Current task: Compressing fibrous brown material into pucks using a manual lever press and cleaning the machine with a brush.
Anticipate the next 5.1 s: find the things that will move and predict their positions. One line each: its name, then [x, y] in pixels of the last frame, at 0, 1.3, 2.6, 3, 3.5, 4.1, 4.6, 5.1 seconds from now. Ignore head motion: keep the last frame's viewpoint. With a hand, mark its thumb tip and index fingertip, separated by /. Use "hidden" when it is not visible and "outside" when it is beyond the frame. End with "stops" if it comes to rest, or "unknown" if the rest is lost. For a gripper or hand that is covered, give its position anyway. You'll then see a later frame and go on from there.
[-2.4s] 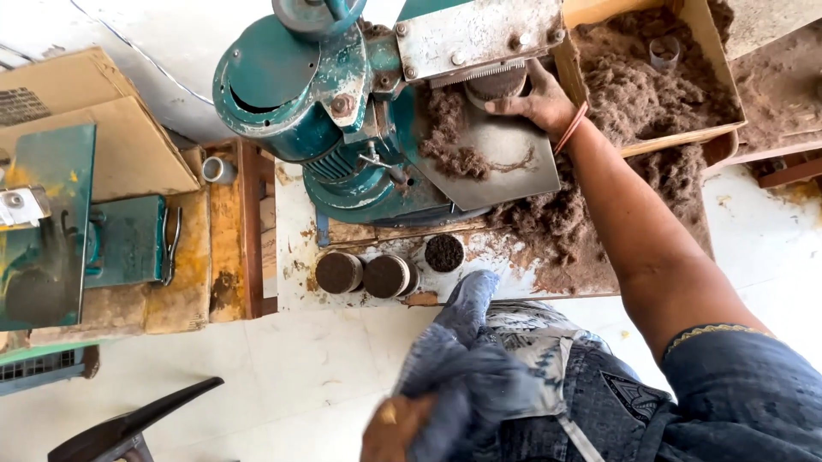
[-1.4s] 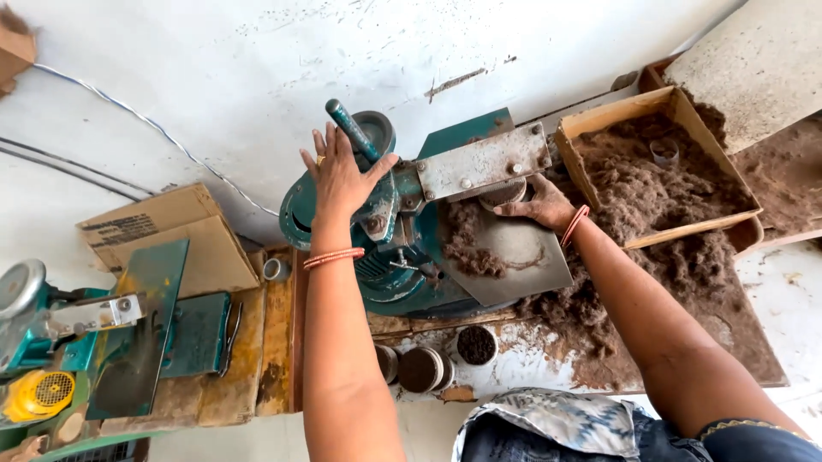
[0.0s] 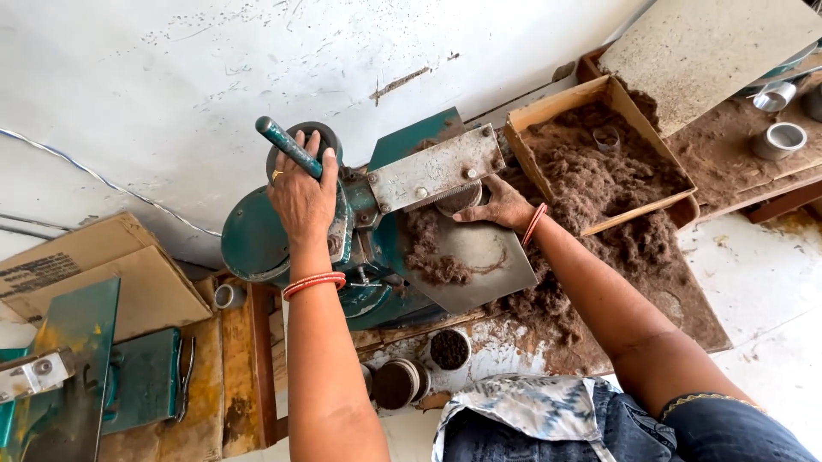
round metal cup packed with brown fibre: [459, 200] [460, 198] [460, 202] [462, 189] [466, 217] [469, 221] [471, 225] [462, 207]
right hand: [459, 217]/[465, 175] [461, 217]/[466, 171] [460, 220]/[464, 175] [467, 187]/[466, 168] [471, 250]/[475, 190] [453, 205]/[450, 182] [486, 257]/[478, 204] [462, 228]/[466, 180]

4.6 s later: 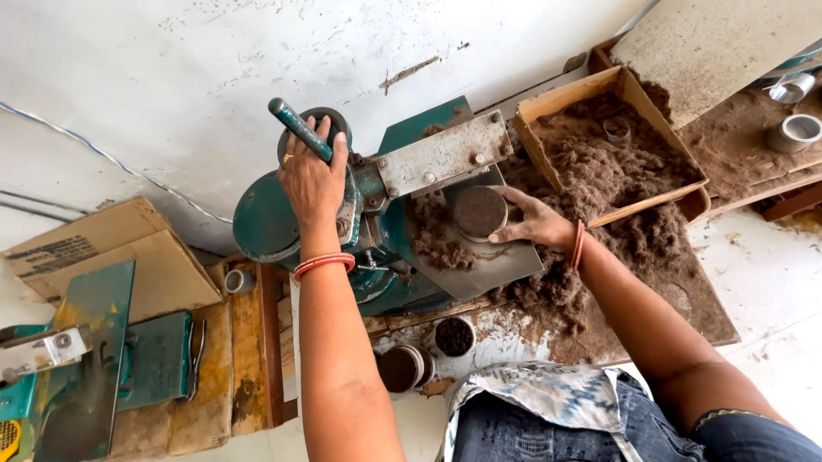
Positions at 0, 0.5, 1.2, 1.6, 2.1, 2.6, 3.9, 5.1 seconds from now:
round metal cup packed with brown fibre: [479, 213] [470, 195] [480, 202] [474, 198] [472, 182] [477, 204] stops
right hand: [493, 245]/[486, 192] [469, 216]/[474, 168] [492, 229]/[490, 173] [478, 222]/[491, 171] [472, 184]/[467, 166] [491, 237]/[487, 175] [485, 243]/[487, 176] [486, 239]/[489, 176]

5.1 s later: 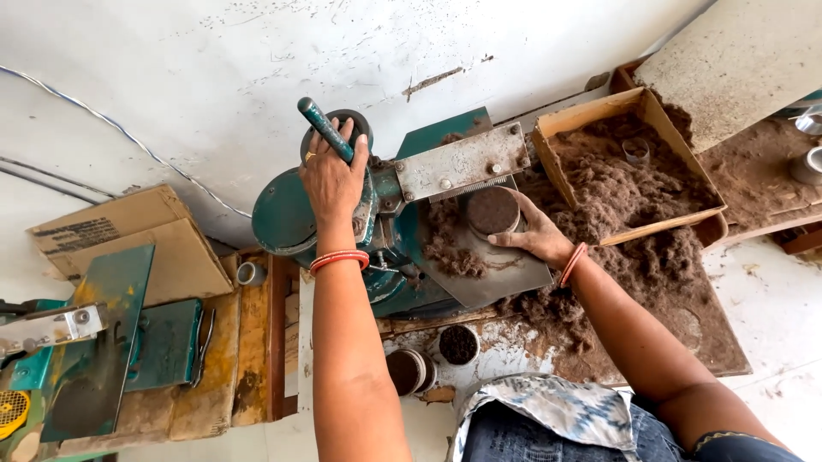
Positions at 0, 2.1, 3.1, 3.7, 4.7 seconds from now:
round metal cup packed with brown fibre: [459, 344] [460, 328] [516, 233] [494, 203] [487, 192]
right hand: [494, 248]/[501, 187] [468, 354]/[447, 326] [508, 269]/[530, 196] [494, 235]/[511, 179] [484, 206]/[503, 171]

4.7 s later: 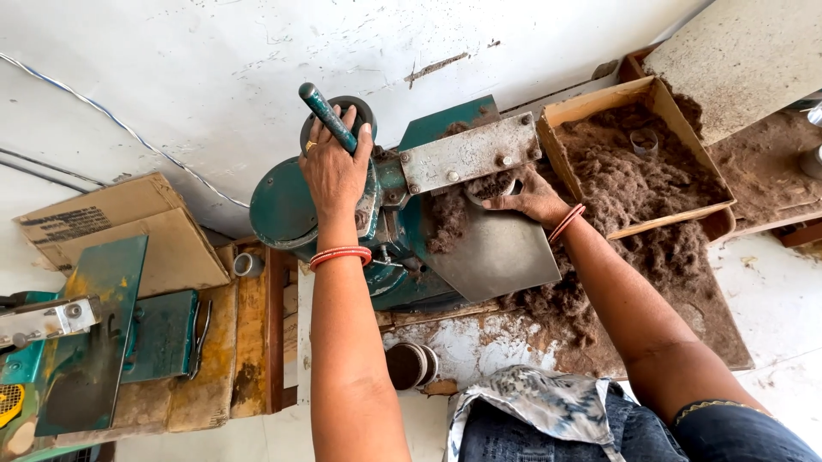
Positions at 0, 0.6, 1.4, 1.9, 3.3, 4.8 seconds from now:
round metal cup packed with brown fibre: [489, 189] [498, 211] [494, 193] [497, 184] stops
right hand: [487, 204]/[506, 167] [510, 227]/[510, 184] [492, 207]/[501, 170] [488, 201]/[490, 159] [496, 177]/[487, 163] [484, 194]/[484, 168]

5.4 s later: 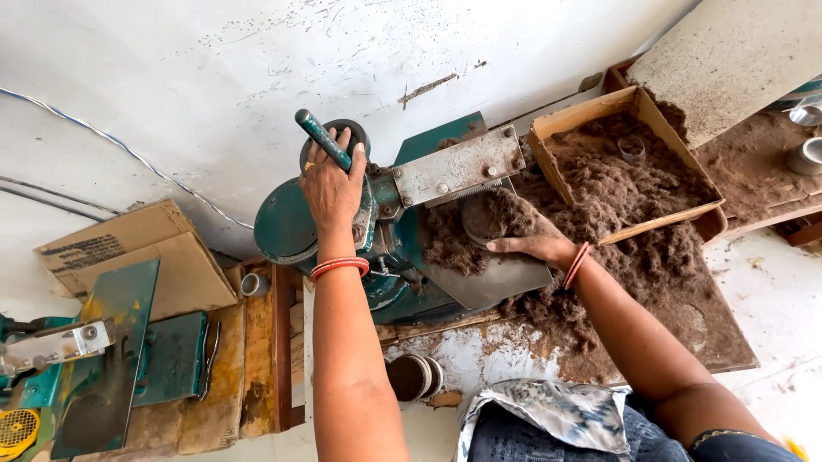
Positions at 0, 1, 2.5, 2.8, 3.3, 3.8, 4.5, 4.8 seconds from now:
round metal cup packed with brown fibre: [488, 218] [485, 200] [481, 200] [483, 191] [489, 218] [484, 204] [485, 205] [489, 218]
right hand: [493, 250]/[498, 202] [487, 209]/[484, 176] [478, 217]/[494, 171] [484, 190]/[490, 171] [503, 252]/[497, 198] [484, 226]/[501, 181] [490, 227]/[494, 183] [499, 248]/[495, 193]

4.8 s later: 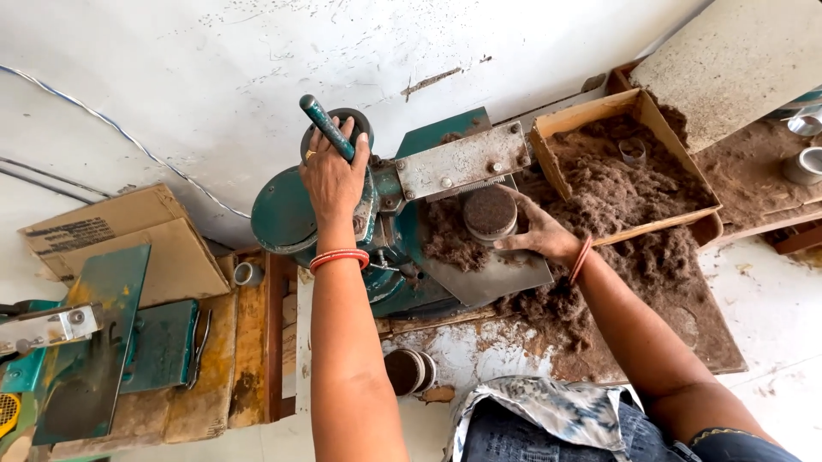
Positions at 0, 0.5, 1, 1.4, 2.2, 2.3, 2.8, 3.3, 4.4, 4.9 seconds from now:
round metal cup packed with brown fibre: [489, 214] [482, 202] [488, 214] [482, 205] [481, 201] [484, 210] [483, 206] [479, 197] [484, 207] [481, 192]
right hand: [499, 245]/[496, 189] [483, 222]/[490, 181] [494, 238]/[499, 190] [487, 225]/[491, 185] [490, 213]/[497, 180] [494, 230]/[503, 185] [488, 231]/[502, 183] [482, 205]/[487, 176] [487, 230]/[504, 184] [482, 201]/[483, 176]

